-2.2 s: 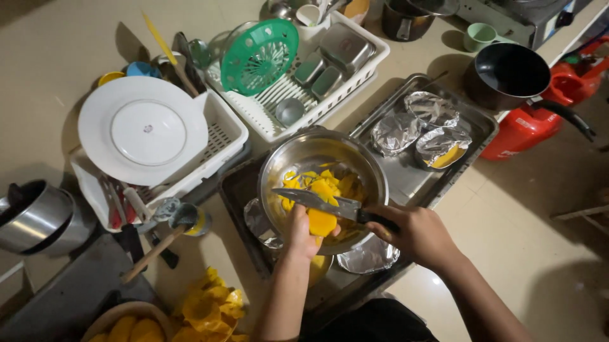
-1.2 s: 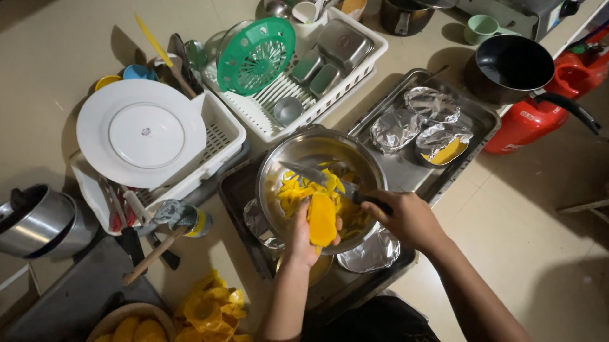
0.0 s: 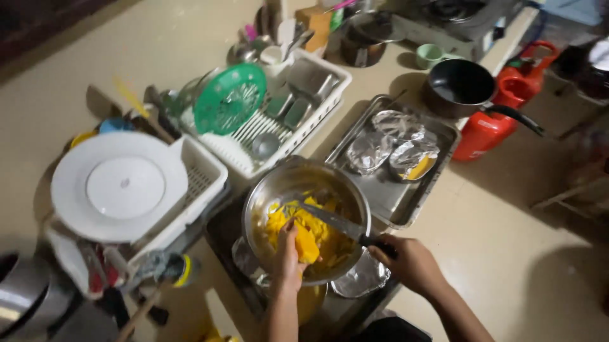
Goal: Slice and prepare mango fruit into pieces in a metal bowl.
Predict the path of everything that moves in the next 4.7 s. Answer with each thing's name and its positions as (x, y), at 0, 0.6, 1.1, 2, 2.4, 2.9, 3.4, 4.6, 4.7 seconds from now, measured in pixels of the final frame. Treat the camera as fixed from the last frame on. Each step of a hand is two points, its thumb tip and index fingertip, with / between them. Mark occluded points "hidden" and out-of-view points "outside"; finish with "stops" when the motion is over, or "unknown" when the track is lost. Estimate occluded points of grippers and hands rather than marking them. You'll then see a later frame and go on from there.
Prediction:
black-handled kitchen knife: (347, 228) (323, 237) (345, 241) (345, 228) (328, 245) (318, 249) (311, 253) (321, 240) (320, 248)
peeled mango: (305, 243) (291, 246) (291, 241) (306, 237) (302, 244) (310, 263) (313, 267) (312, 265) (313, 270)
left hand: (292, 228)/(297, 220) (279, 232)/(288, 222) (270, 234)/(281, 212) (326, 244)/(299, 211) (327, 246)/(314, 228) (326, 256)/(320, 240) (326, 265)/(325, 254) (318, 256)/(324, 248) (323, 258)/(323, 248)
right hand: (371, 251)/(373, 243) (342, 263)/(346, 259) (367, 260)/(365, 267) (371, 252)/(368, 251) (364, 262)/(365, 258) (354, 261)/(356, 245) (348, 264)/(349, 243) (360, 251)/(359, 244) (359, 254)/(359, 249)

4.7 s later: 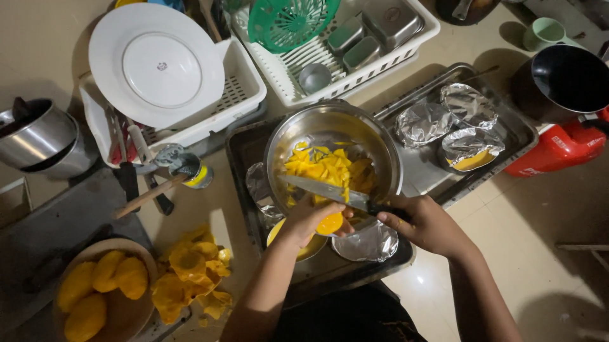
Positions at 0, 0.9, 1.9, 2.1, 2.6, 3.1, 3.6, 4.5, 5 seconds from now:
black-handled kitchen knife: (343, 196) (339, 196) (352, 197) (349, 201) (346, 198) (370, 179) (358, 167) (340, 157) (342, 192)
peeled mango: (327, 214) (334, 219) (329, 208) (329, 211) (330, 210) (331, 199) (338, 212) (335, 199) (326, 195)
left hand: (341, 207)/(344, 197) (351, 211)/(352, 212) (344, 211)/(343, 199) (344, 212)/(344, 196) (346, 209)/(347, 199) (346, 215)/(334, 178) (340, 217)/(350, 218) (345, 214)/(345, 198) (347, 196)/(346, 189)
right hand: (380, 216)/(381, 212) (376, 217)/(379, 205) (384, 219)/(384, 213) (385, 223)/(384, 222) (381, 220)/(383, 214) (387, 200)/(390, 194) (353, 214)/(350, 193) (343, 199)/(340, 198) (365, 220)/(369, 209)

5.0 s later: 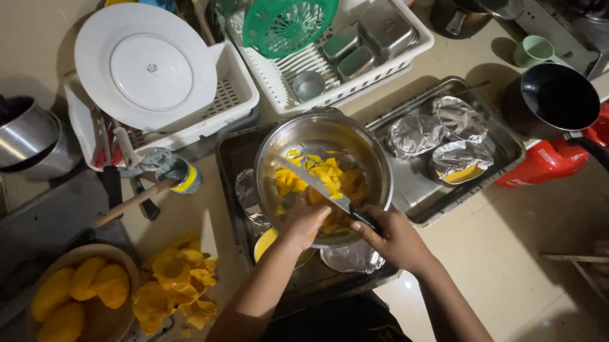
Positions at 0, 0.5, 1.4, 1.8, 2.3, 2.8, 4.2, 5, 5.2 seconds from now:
black-handled kitchen knife: (333, 197) (337, 195) (359, 183) (349, 202) (342, 198) (339, 180) (352, 198) (344, 193) (349, 196)
peeled mango: (317, 199) (329, 205) (331, 202) (331, 212) (332, 215) (341, 213) (334, 195) (331, 200) (332, 201)
left hand: (338, 200)/(337, 193) (343, 201)/(344, 195) (346, 209)/(348, 202) (345, 206)/(346, 195) (338, 205)/(343, 192) (352, 216)/(358, 206) (344, 199)/(348, 186) (346, 207)/(348, 197) (347, 209)/(346, 196)
right hand: (355, 225)/(359, 215) (369, 221)/(376, 216) (381, 204)/(382, 205) (379, 223)/(384, 223) (375, 222)/(384, 212) (366, 205)/(374, 199) (381, 226)/(387, 215) (373, 220)/(380, 214) (376, 223)/(383, 219)

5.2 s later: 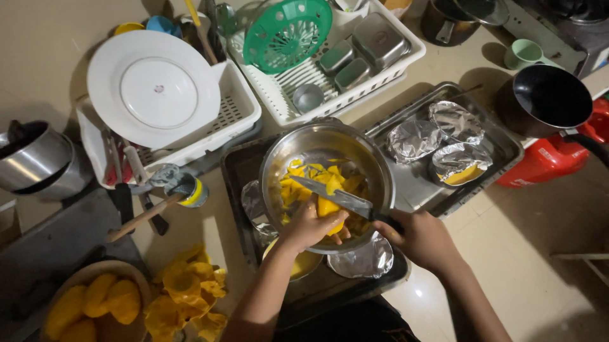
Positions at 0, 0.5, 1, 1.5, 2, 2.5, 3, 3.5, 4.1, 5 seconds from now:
black-handled kitchen knife: (346, 200) (354, 193) (342, 206) (338, 203) (353, 190) (333, 209) (328, 207) (330, 204) (327, 201) (345, 207)
peeled mango: (330, 206) (327, 205) (323, 209) (325, 208) (324, 201) (318, 193) (319, 194) (319, 196) (318, 200) (323, 214)
left hand: (345, 213)/(344, 201) (344, 215)/(343, 206) (342, 218)/(341, 210) (343, 218)/(340, 212) (340, 212)/(332, 199) (333, 207)/(331, 204) (339, 207)/(333, 199) (338, 209)/(329, 197) (340, 207)/(329, 193) (341, 214)/(340, 209)
right hand: (375, 225)/(382, 221) (380, 216)/(385, 214) (374, 230)/(384, 226) (366, 227)/(377, 219) (378, 218)/(389, 215) (362, 233)/(375, 227) (354, 229)/(372, 220) (354, 228)/(372, 217) (353, 225)/(371, 214) (377, 228)/(384, 226)

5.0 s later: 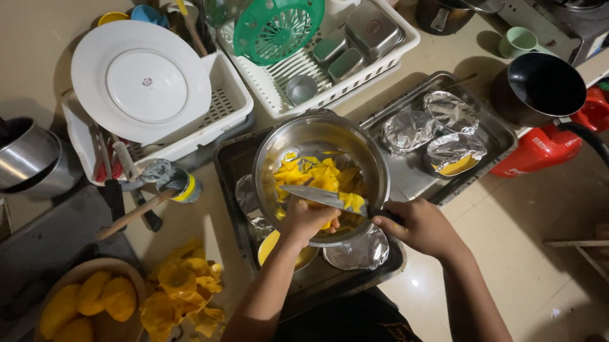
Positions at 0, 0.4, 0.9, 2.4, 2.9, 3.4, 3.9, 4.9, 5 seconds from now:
black-handled kitchen knife: (343, 201) (332, 194) (352, 177) (341, 182) (326, 201) (332, 192) (325, 203) (332, 206) (333, 206)
peeled mango: (321, 208) (321, 202) (317, 194) (324, 198) (317, 189) (321, 199) (318, 188) stops
left hand: (339, 208)/(338, 203) (341, 209)/(336, 196) (337, 200)/(328, 190) (342, 210)/(324, 189) (337, 204)/(314, 174) (340, 213)/(326, 193) (335, 203)/(331, 201) (340, 213)/(312, 177) (343, 212)/(313, 169)
right hand: (375, 222)/(382, 220) (361, 218)/(371, 206) (372, 201)/(377, 205) (362, 202)/(373, 201) (351, 223)/(364, 211) (357, 214)/(372, 206) (353, 223)/(367, 212) (360, 223)/(370, 212) (362, 223)/(373, 213)

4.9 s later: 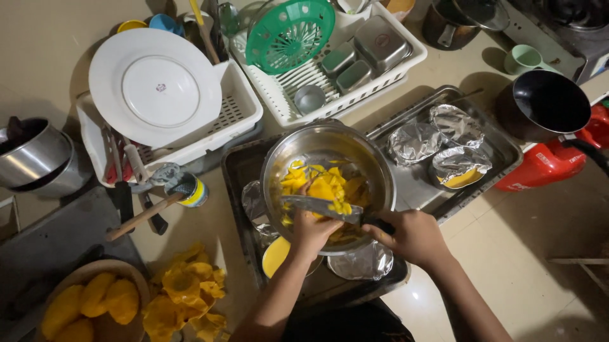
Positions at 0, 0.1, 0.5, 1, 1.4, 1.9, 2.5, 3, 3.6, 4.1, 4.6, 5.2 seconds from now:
peeled mango: (322, 194) (322, 194) (321, 193) (321, 196) (325, 202) (322, 194) (323, 194) (325, 195) (324, 202) (327, 197) (326, 196) (331, 209)
left hand: (345, 218)/(318, 181) (348, 217)/(320, 174) (347, 217)/(322, 176) (344, 221)/(322, 180) (345, 220)/(325, 184) (349, 215)/(323, 176) (346, 219)/(324, 176) (346, 220)/(329, 180) (342, 219)/(321, 185) (348, 228)/(328, 180) (351, 226)/(327, 182) (352, 232)/(334, 187)
right hand: (365, 229)/(375, 218) (367, 228)/(378, 219) (365, 227)/(378, 217) (363, 228)/(379, 217) (362, 226)/(379, 216) (365, 231)/(379, 223) (364, 234)/(380, 225) (364, 229)/(378, 219) (371, 225)/(386, 220) (372, 234)/(386, 228) (370, 234)/(387, 227) (371, 229)/(387, 222)

